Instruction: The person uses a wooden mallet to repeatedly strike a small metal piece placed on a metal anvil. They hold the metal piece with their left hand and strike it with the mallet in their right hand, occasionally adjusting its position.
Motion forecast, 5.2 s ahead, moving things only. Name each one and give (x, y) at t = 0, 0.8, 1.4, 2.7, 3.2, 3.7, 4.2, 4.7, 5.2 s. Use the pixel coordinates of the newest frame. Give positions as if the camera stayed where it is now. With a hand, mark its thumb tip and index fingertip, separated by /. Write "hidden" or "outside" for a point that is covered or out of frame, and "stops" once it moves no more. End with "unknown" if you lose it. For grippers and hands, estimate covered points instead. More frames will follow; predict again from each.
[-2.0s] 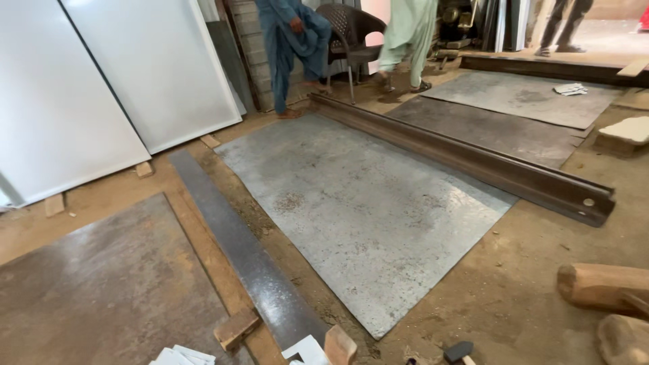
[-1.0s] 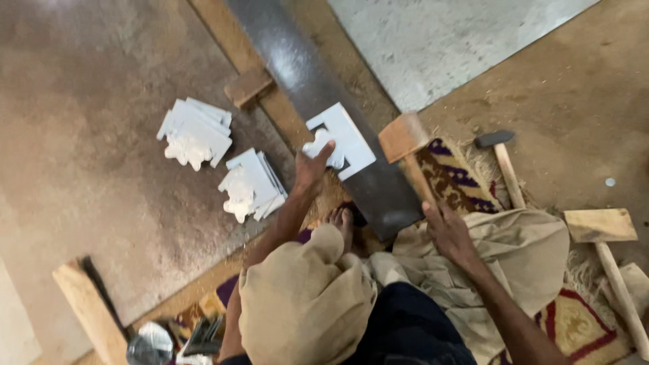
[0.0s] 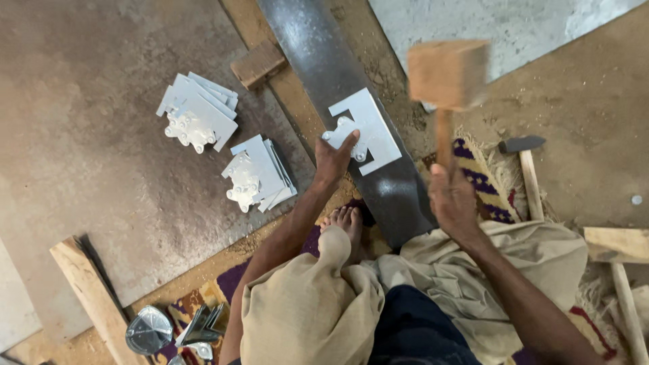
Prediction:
wooden mallet: (446, 96) (392, 92) (396, 157) hidden hidden (416, 145) (401, 152) (349, 98) (387, 132)
notched sheet-metal plate with latch: (365, 132) (356, 131) (344, 144) (145, 119) stops
notched sheet-metal plate with latch: (253, 174) (253, 174) (253, 174) hidden hidden (284, 117) (342, 135) stops
left hand: (355, 133)/(339, 133) (355, 131)/(338, 130) (343, 142)/(327, 139) unknown
right hand: (434, 170)/(433, 187) (422, 165)/(428, 167) (428, 221)/(437, 222) unknown

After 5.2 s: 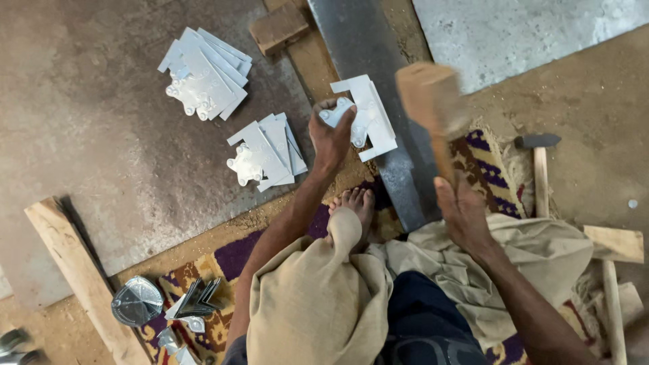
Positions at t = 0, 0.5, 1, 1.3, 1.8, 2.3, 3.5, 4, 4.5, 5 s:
wooden mallet: (433, 117) (416, 115) (389, 93) (394, 77) (425, 83) (399, 134) (383, 77) (421, 91) (401, 126) (392, 90)
notched sheet-metal plate with latch: (361, 119) (358, 117) (355, 117) stops
left hand: (353, 109)/(336, 104) (348, 110)/(333, 108) (346, 107)/(331, 105) (344, 106)/(331, 104) (342, 106)/(328, 103) (340, 109)/(326, 106) (337, 105)/(324, 100) stops
right hand: (439, 180)/(438, 189) (432, 186)/(431, 195) (411, 155)/(414, 167) (412, 145)/(417, 161) (428, 163)/(431, 177) (430, 194)/(436, 196) (406, 147)/(412, 151) (422, 170)/(427, 186) (425, 191)/(433, 192) (415, 157)/(420, 164)

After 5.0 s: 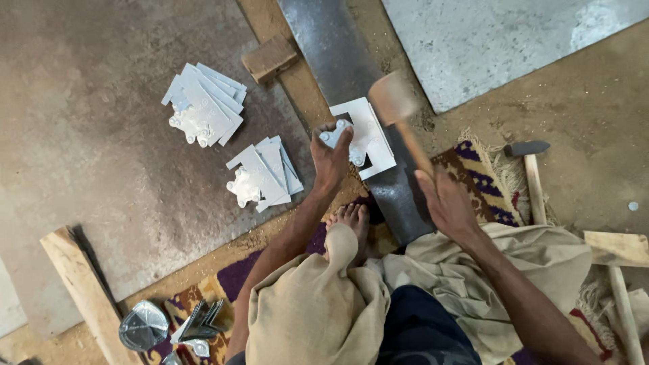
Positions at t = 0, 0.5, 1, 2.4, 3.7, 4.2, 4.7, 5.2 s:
wooden mallet: (398, 115) (431, 108) (482, 110) (423, 94) (422, 137) (421, 139) (420, 139) (404, 85)
notched sheet-metal plate with latch: (361, 138) (363, 137) (378, 128) (377, 127) (213, 118) stops
notched sheet-metal plate with latch: (256, 178) (256, 178) (256, 178) (256, 178) (245, 179) (239, 172) (334, 132) (343, 123)
left hand: (348, 130)/(333, 127) (353, 133)/(343, 134) (377, 123)/(374, 129) (371, 122)/(369, 125) (262, 195)/(220, 171) (235, 173)/(220, 169) (327, 127)/(319, 126) (334, 117)/(320, 112)
right hand: (424, 175)/(429, 181) (436, 174)/(437, 175) (480, 174)/(471, 190) (447, 158)/(450, 168) (434, 198)/(438, 210) (435, 199)/(440, 208) (434, 202)/(440, 212) (415, 158)/(412, 161)

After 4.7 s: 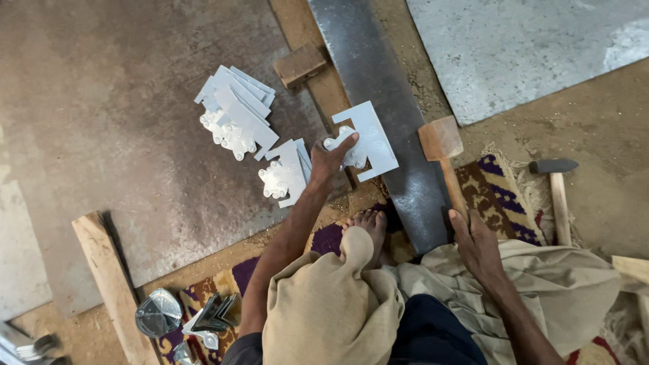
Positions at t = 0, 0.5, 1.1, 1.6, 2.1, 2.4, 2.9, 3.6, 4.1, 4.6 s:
wooden mallet: (443, 152) (431, 101) (464, 128) (424, 130) (447, 93) (439, 94) (435, 132) (446, 120) (435, 102) (463, 105)
notched sheet-metal plate with latch: (363, 141) (373, 135) (379, 134) (380, 133) (382, 131) (382, 131) (383, 133) (386, 132) stops
left hand: (355, 136)/(347, 135) (363, 127)/(350, 122) (371, 126)/(359, 118) (372, 124)/(359, 116) (372, 124)/(361, 116) (373, 125)/(362, 118) (373, 127)/(361, 121) (377, 125)/(363, 116) stops
right hand: (454, 213)/(459, 223) (438, 169)/(435, 172) (460, 194)/(464, 202) (449, 193)/(456, 197) (446, 161)/(448, 164) (445, 163)/(450, 167) (459, 199)/(464, 207) (461, 191)/(465, 190) (446, 170)/(456, 180) (468, 178)/(467, 189)

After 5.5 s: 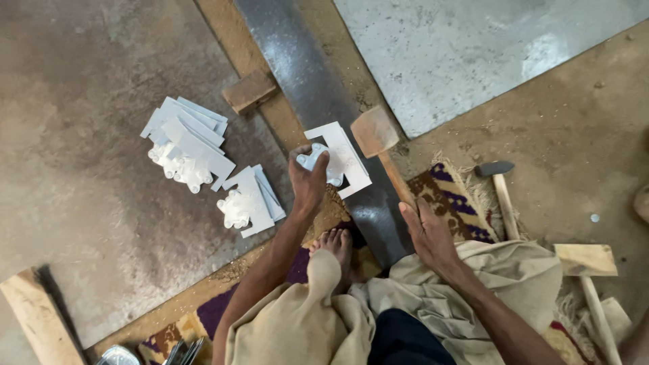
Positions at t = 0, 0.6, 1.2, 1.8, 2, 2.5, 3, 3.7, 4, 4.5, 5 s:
wooden mallet: (379, 146) (400, 158) (481, 140) (441, 108) (379, 120) (403, 109) (393, 170) (401, 171) (400, 173) (402, 174) (399, 124)
notched sheet-metal plate with latch: (337, 160) (335, 155) (356, 152) (354, 149) (353, 151) (354, 150) (348, 153) (187, 154) stops
notched sheet-metal plate with latch: (245, 203) (245, 203) (245, 203) (245, 203) (245, 203) (245, 203) (245, 203) (245, 203) (237, 208) (322, 167) (331, 163)
left hand: (325, 153)/(311, 147) (328, 149)/(312, 151) (351, 152)/(346, 155) (349, 148)/(343, 150) (349, 148)/(344, 151) (348, 148)/(340, 152) (339, 157)/(331, 158) (240, 214)/(223, 188) (237, 217)/(218, 199) (301, 161)/(292, 159) (323, 159)/(305, 152)
right hand: (404, 210)/(409, 208) (423, 216)/(428, 227) (465, 210)/(456, 227) (441, 183)/(433, 200) (414, 168)/(415, 188) (420, 182)/(421, 195) (423, 225)/(427, 226) (415, 228)/(418, 243) (416, 230)/(420, 245) (418, 231)/(421, 245) (418, 202)/(417, 220)

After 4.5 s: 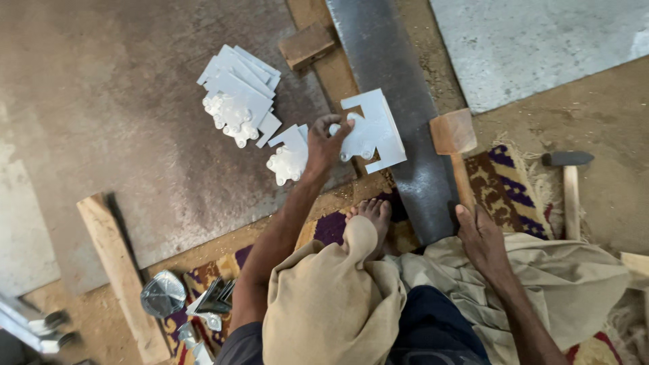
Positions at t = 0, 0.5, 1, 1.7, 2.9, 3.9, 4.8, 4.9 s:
wooden mallet: (454, 147) (463, 90) (427, 117) (435, 130) (429, 121) (448, 105) (449, 119) (488, 110)
notched sheet-metal plate with latch: (370, 131) (379, 128) (383, 126) (384, 125) (386, 123) (391, 122) stops
left hand: (351, 122)/(341, 120) (372, 122)/(355, 113) (375, 118)/(355, 106) (377, 119)/(357, 107) (379, 117)/(362, 106) (382, 114)/(364, 102) stops
right hand: (461, 208)/(461, 223) (468, 177)/(463, 195) (449, 181)/(454, 187) (458, 195)/(459, 204) (459, 180)/(462, 184) (465, 173)/(464, 185) (471, 182)/(470, 191) (483, 189)/(481, 192)

